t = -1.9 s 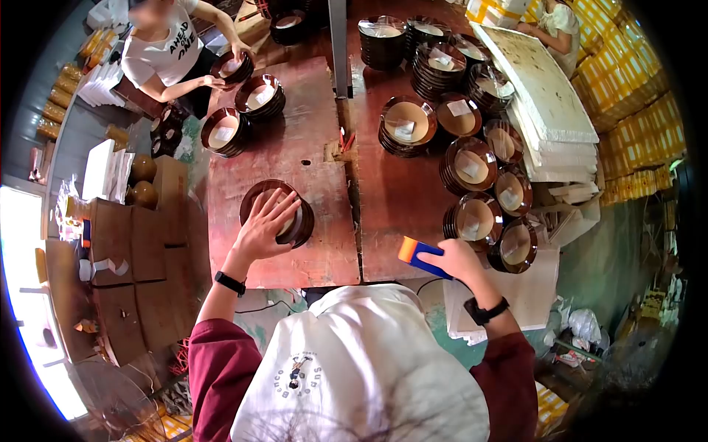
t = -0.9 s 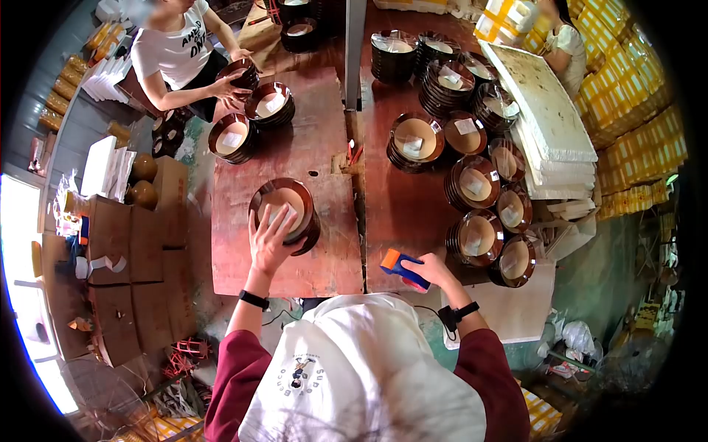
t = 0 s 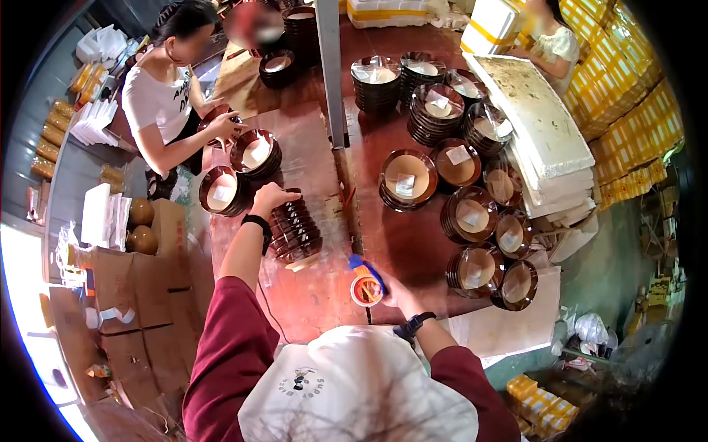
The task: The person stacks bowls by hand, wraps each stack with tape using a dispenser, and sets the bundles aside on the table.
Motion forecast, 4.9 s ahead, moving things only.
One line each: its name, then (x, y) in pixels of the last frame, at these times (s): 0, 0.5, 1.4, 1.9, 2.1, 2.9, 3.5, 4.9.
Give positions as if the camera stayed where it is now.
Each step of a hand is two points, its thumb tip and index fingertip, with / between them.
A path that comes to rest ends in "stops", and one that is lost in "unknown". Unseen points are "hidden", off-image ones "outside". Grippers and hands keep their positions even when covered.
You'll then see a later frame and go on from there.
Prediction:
stack of brown bowls: (294, 229) (286, 252) (284, 259) (286, 254) (284, 252) (285, 247) (294, 246) (297, 258)
blue and orange tape dispenser: (367, 281) (356, 274) (342, 271) (342, 269) (343, 267) (347, 267) (357, 276) (332, 297)
left hand: (298, 198)/(279, 199) (266, 219)/(251, 228) (276, 233)/(273, 232) (284, 229)/(283, 228) (284, 225)/(279, 227) (305, 274)/(313, 239) (307, 231)/(293, 206) (316, 239)/(316, 220)
right hand: (373, 264)/(369, 277) (362, 255)/(357, 268) (353, 255)/(350, 267) (353, 253)/(348, 266) (354, 251)/(349, 264) (357, 251)/(351, 262) (363, 259)/(358, 273) (348, 285)/(335, 296)

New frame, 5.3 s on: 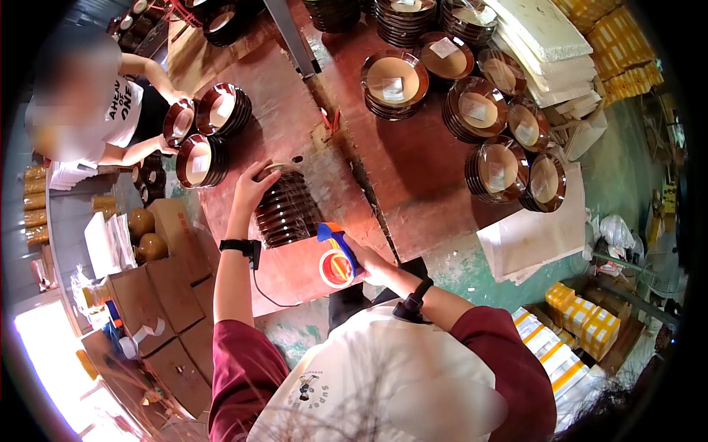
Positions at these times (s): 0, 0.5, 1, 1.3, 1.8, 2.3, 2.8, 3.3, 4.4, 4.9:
blue and orange tape dispenser: (338, 255) (339, 269) (345, 267) (340, 267) (330, 268) (324, 273) (335, 256) (342, 268) (355, 258) (349, 299)
left hand: (277, 174)/(269, 162) (275, 172)/(268, 162) (305, 182)/(285, 159) (306, 197)/(279, 163) (285, 183)/(256, 162) (280, 177)/(262, 163) (276, 170)/(256, 176) (278, 168)/(255, 173) (279, 169)/(260, 171) (283, 167)/(260, 169)
right hand: (347, 235)/(343, 256) (341, 249)/(338, 270) (347, 247)/(340, 267) (342, 246)/(336, 267) (337, 247)/(330, 266) (337, 256)/(327, 272) (352, 238)/(338, 254) (346, 253)/(340, 271) (336, 230)/(334, 245) (337, 284)/(330, 292)

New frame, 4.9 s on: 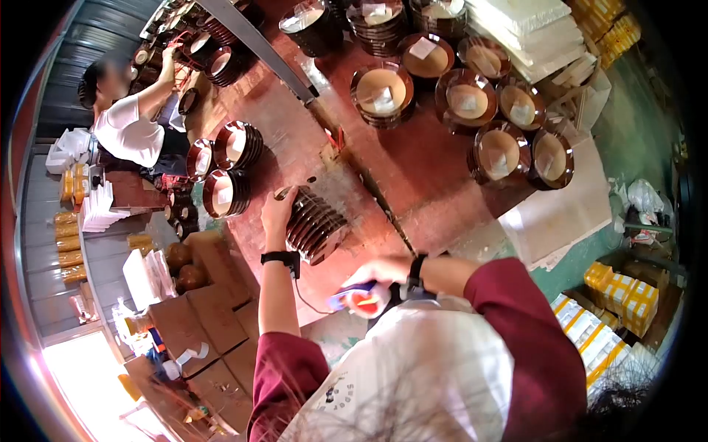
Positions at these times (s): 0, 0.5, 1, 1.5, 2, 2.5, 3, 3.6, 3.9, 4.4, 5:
stack of brown bowls: (311, 223) (310, 222) (310, 220) (311, 220) (301, 220) (301, 220) (304, 213) (316, 208) (322, 207) (313, 196) (320, 69)
blue and orange tape dispenser: (360, 297) (408, 257) (416, 247) (416, 229) (416, 187) stops
left hand: (295, 188)/(277, 193) (320, 202)/(305, 194) (343, 225)/(317, 197) (339, 230)/(314, 199) (324, 242)/(308, 209) (300, 248)/(279, 240) (282, 220)/(268, 209) (278, 198)/(300, 192) (284, 215)/(297, 202) (284, 207)/(291, 194) (287, 86)/(299, 75)
right hand: (351, 286)/(347, 295) (400, 239)/(401, 252) (410, 231)/(406, 239) (412, 224)/(414, 229) (411, 208)/(418, 201) (323, 205)/(322, 184) (301, 197)/(304, 173) (297, 173)/(297, 189) (305, 169)/(309, 178) (296, 158)/(297, 165) (312, 31)/(313, 48)

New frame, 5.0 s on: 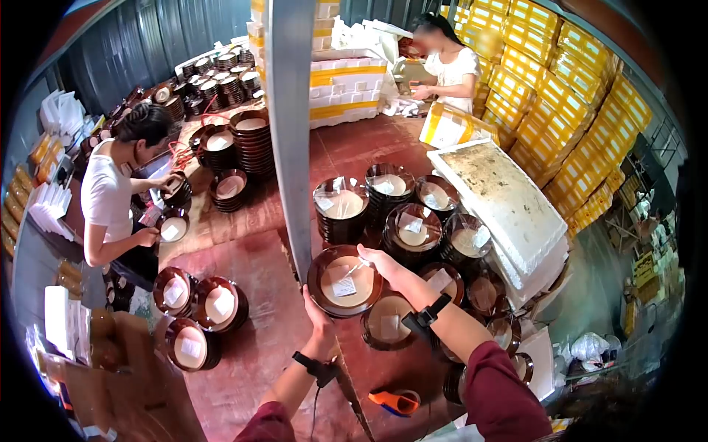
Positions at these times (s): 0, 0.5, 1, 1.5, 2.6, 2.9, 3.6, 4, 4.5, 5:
stack of brown bowls: (344, 282) (350, 259) stops
blue and orange tape dispenser: (395, 402) (395, 402) (395, 402) (395, 402) (395, 402) (395, 402) (395, 402) (395, 402) (393, 400) outside
stack of brown bowls: (193, 345) (193, 345) (193, 345) (193, 345) (193, 345) (192, 344) (285, 441) outside stops
left hand: (305, 285)/(318, 274) (317, 266)/(329, 258) (317, 281)/(328, 281) outside (165, 360)/(175, 357) (170, 341)/(182, 336) outside/(264, 434) outside/(278, 437) outside outside
right hand: (358, 244)/(349, 259) (363, 226)/(362, 229) (398, 291)/(387, 293) unknown

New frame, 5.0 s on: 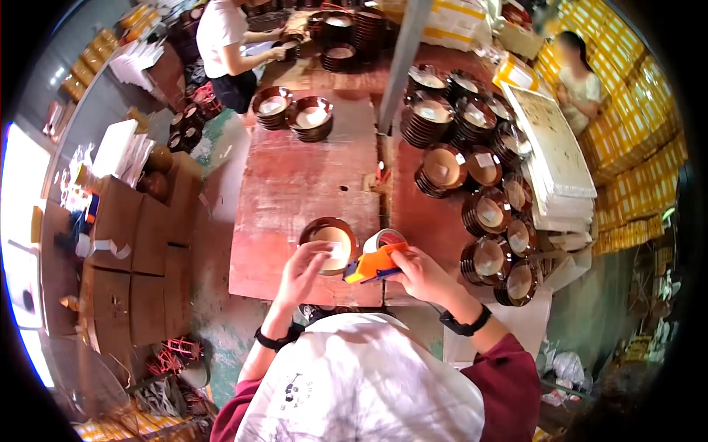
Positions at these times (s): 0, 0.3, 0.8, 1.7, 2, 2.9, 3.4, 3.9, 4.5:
blue and orange tape dispenser: (376, 260) (343, 274) (341, 273) (351, 272) (350, 273) (347, 258) (374, 248) (334, 226) (351, 230)
left hand: (323, 256)/(327, 244) (302, 270)/(315, 267) (299, 261)/(305, 263) (311, 260)/(312, 255) (309, 259)/(311, 255) (305, 248)/(309, 251) (254, 232)/(257, 236) (284, 242)/(284, 245) (305, 247)/(301, 250)
right hand: (390, 276)/(395, 262) (359, 291)/(361, 275) (347, 295)/(353, 272) (353, 292)/(361, 271) (354, 293)/(362, 273) (347, 268)/(351, 267) (368, 253)/(370, 253) (304, 225)/(319, 232) (329, 225)/(339, 235)

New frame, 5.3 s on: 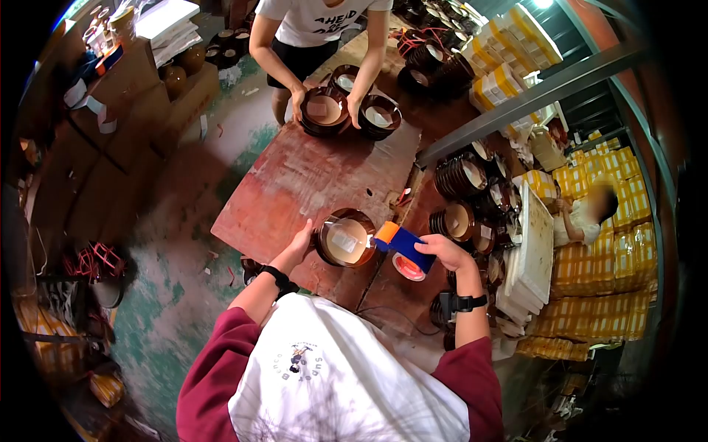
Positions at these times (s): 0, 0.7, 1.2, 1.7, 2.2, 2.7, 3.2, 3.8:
blue and orange tape dispenser: (405, 251) (400, 255) (404, 262) (428, 284) (396, 269) (391, 267) (375, 256) (375, 253)
left hand: (310, 217)/(323, 230) (361, 270)/(388, 227) (361, 265)/(382, 228) (361, 265)/(385, 229) (361, 265)/(385, 229) (366, 269)/(382, 238) (359, 268)/(379, 242) (364, 268)/(383, 244)
right hand: (416, 244)/(409, 251) (411, 258)/(402, 255) (410, 281)/(415, 268) (426, 287)/(435, 286) (392, 271)/(402, 273) (387, 268)/(399, 271) (372, 259)/(387, 261) (373, 257)/(385, 257)

